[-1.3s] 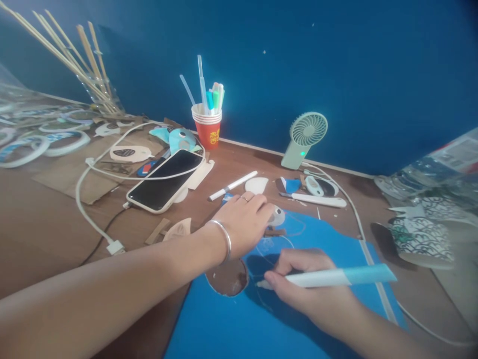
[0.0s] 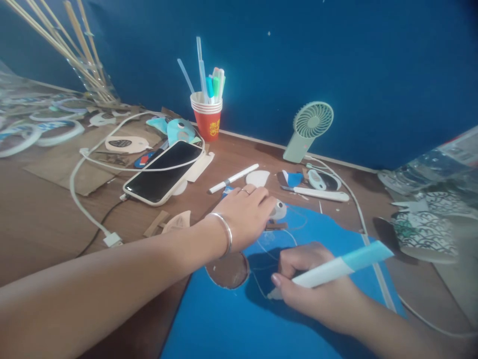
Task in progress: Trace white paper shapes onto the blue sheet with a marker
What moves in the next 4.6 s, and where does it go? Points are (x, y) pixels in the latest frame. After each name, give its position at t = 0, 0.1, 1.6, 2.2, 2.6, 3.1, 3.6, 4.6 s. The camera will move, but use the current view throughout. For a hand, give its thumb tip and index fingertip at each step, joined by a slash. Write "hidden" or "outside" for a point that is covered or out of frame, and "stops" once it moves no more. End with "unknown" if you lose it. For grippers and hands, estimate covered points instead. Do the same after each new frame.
white marker with light blue end: (331, 270) (331, 264) (329, 266) (336, 261) (329, 266) (329, 259) (327, 262) (325, 255)
right hand: (276, 276)/(303, 290) (279, 274)/(307, 288) (278, 278)/(303, 288) (283, 280)/(313, 290) (276, 284)/(298, 295) (284, 280)/(313, 289) (284, 285)/(313, 291) (293, 286)/(323, 284)

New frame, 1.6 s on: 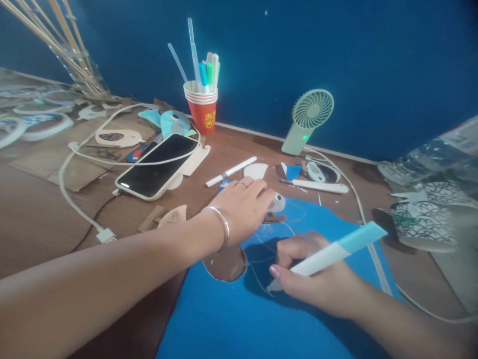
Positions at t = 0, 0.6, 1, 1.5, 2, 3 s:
white marker with light blue end: (327, 257) (334, 253) (328, 257) (328, 250) (325, 253) (323, 247)
right hand: (276, 270)/(301, 280) (281, 273)/(311, 282) (273, 277)/(295, 287) (282, 273)/(311, 280) (282, 277)/(311, 283) (291, 278)/(322, 276)

